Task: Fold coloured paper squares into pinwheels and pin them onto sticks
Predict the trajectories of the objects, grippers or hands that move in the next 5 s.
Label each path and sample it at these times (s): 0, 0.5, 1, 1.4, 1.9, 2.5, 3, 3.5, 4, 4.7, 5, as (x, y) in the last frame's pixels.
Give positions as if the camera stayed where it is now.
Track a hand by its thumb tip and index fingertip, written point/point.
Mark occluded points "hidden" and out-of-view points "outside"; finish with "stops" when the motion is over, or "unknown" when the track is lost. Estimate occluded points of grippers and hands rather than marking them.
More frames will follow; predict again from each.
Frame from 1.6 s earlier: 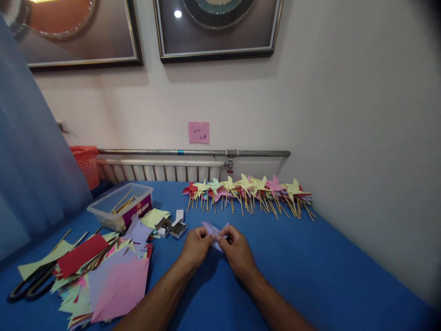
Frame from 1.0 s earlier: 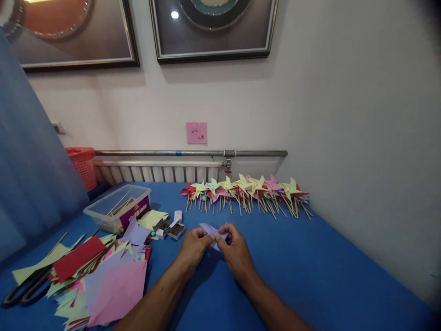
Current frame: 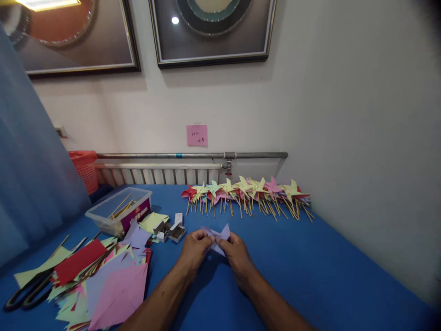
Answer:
lavender paper pinwheel: (217, 239) (220, 238) (227, 233) stops
left hand: (217, 235)/(209, 242) (218, 234)/(213, 241) (194, 233)/(196, 234) (196, 239)/(194, 237) (201, 241)/(198, 238) (173, 251)/(176, 255) (173, 233)/(176, 234) (179, 229)/(177, 227) (173, 231)/(175, 227) (176, 231)/(174, 227) (172, 225)/(173, 226)
right hand: (215, 238)/(213, 234) (219, 235)/(215, 233) (226, 230)/(224, 229) (225, 231)/(223, 231) stops

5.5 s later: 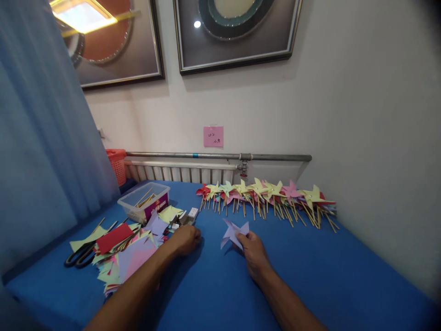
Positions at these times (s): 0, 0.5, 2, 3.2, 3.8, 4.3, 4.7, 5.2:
left hand: (196, 241)/(198, 245) (196, 242)/(198, 244) (198, 234)/(199, 240) (225, 233)/(228, 236) stops

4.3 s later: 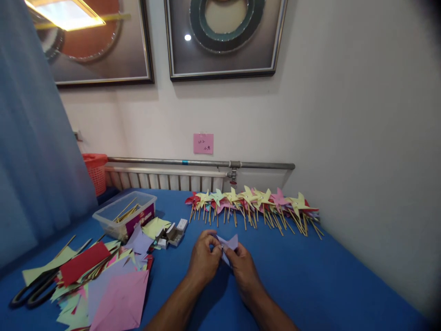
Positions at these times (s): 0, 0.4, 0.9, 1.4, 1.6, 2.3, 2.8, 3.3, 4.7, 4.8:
left hand: (217, 246)/(220, 251) (217, 247)/(220, 252) (216, 246)/(219, 252) (216, 247)/(217, 253) (216, 248)/(217, 253) (222, 247)/(217, 243) (225, 251)/(214, 250) stops

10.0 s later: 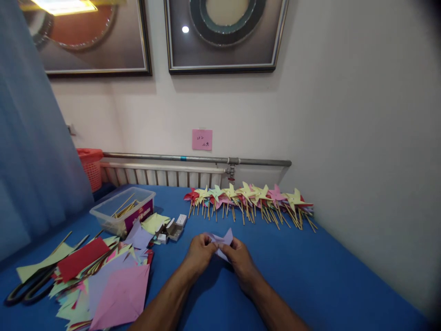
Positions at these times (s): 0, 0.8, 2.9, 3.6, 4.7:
lavender paper pinwheel: (221, 244) (219, 245) (222, 242) (228, 239) (230, 237)
thin wooden stick: hidden hidden hidden (209, 222) (216, 239)
left hand: (220, 243)/(215, 246) (220, 244)/(213, 245) (134, 190)/(130, 192) (203, 231)/(210, 229) (215, 240)/(218, 248)
right hand: (217, 243)/(214, 237) (216, 241)/(214, 237) (221, 239)/(220, 236) (225, 236)/(226, 234) (226, 233)/(228, 233)

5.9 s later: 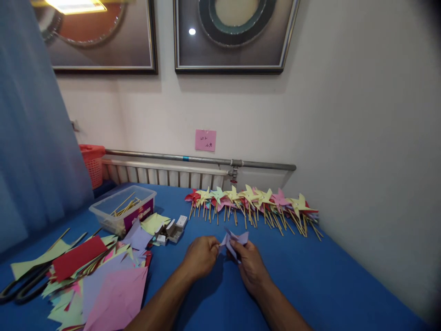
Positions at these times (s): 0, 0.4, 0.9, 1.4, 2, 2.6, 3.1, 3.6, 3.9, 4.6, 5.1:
lavender paper pinwheel: (233, 242) (233, 242) (234, 243) (235, 241) (235, 241) (235, 243) (235, 241) (237, 242) (237, 241) (232, 229) (214, 215)
left hand: (217, 246)/(220, 254) (216, 246)/(220, 255) (218, 248)/(221, 258) (218, 249)/(219, 258) (217, 249)/(220, 258) (218, 249)/(223, 257) (218, 249)/(223, 257) (220, 251)/(224, 259) (221, 252)/(224, 258) (218, 250)/(218, 254) (218, 240)/(213, 243)
right hand: (228, 238)/(230, 238) (228, 239)/(230, 238) (229, 239)/(231, 236) (230, 238)/(231, 236) (231, 238)/(232, 236) (230, 238)/(232, 236) (230, 238)/(232, 236) (232, 238)/(234, 238) (234, 237)/(235, 235) (239, 230)/(241, 229) (218, 256)/(218, 262)

